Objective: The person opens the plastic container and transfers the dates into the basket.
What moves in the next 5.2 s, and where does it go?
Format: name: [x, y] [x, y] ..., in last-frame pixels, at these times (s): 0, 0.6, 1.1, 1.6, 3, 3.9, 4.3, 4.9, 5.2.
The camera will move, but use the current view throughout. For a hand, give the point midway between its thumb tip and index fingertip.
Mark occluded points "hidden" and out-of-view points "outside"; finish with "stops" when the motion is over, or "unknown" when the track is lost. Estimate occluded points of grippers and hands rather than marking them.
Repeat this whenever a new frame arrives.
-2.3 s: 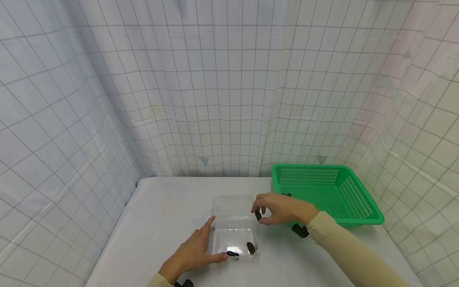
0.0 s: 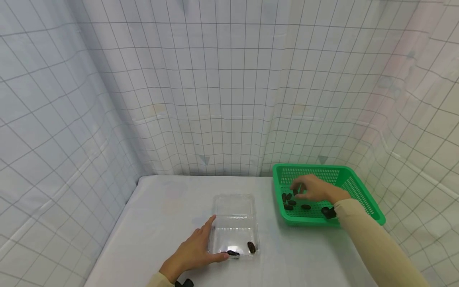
dark brown date: [235, 254] [235, 254] [235, 254] [235, 254] [235, 254] [234, 251] [234, 245] [237, 234] [240, 229]
right hand: [285, 194] [288, 192] [281, 194] [264, 206] [227, 250] [227, 249] [228, 244] [231, 235] [234, 230]

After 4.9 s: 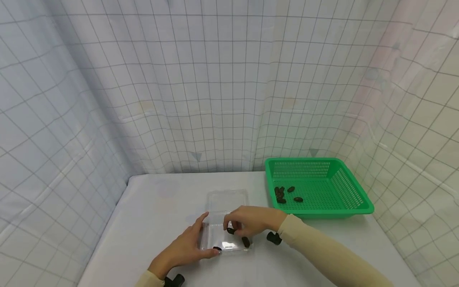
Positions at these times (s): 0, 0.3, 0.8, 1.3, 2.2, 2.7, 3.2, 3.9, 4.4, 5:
dark brown date: [230, 230] [234, 225] [242, 212] [252, 202] [274, 187] [285, 186] [292, 198] stops
right hand: [224, 232] [227, 226] [234, 214] [245, 203] [266, 188] [276, 186] [274, 186] [255, 188] [230, 215] [211, 242]

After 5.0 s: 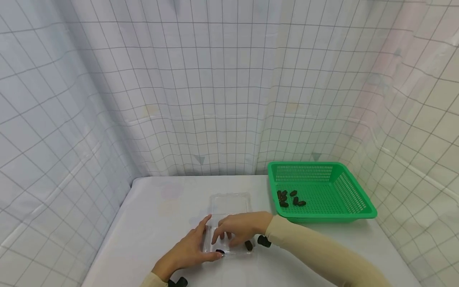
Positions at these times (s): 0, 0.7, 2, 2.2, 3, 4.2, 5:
dark brown date: [220, 252] [221, 251] [227, 241] [227, 240] [232, 233] [248, 210] [263, 198]
right hand: [215, 245] [216, 252] [220, 243] [220, 241] [225, 234] [242, 212] [256, 200]

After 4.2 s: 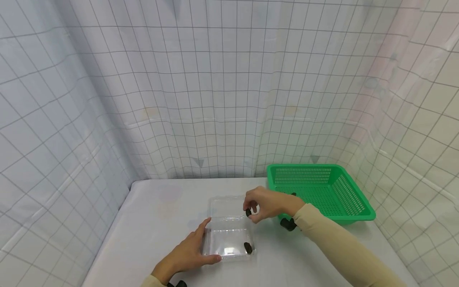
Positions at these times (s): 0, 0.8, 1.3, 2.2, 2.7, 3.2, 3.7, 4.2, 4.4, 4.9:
dark brown date: [248, 212] [263, 200] [270, 195] [283, 191] [287, 193] [288, 199] stops
right hand: [242, 214] [256, 203] [262, 197] [274, 193] [279, 194] [280, 195] [272, 191] [254, 204] [246, 213] [239, 229]

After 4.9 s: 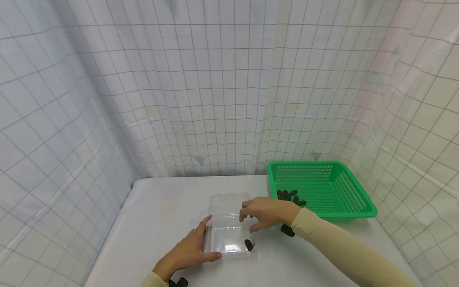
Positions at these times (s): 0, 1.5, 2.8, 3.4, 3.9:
dark brown date: [249, 245] [242, 234] [243, 230] [248, 218] [261, 202]
right hand: [239, 227] [234, 240] [234, 233] [239, 222] [253, 205]

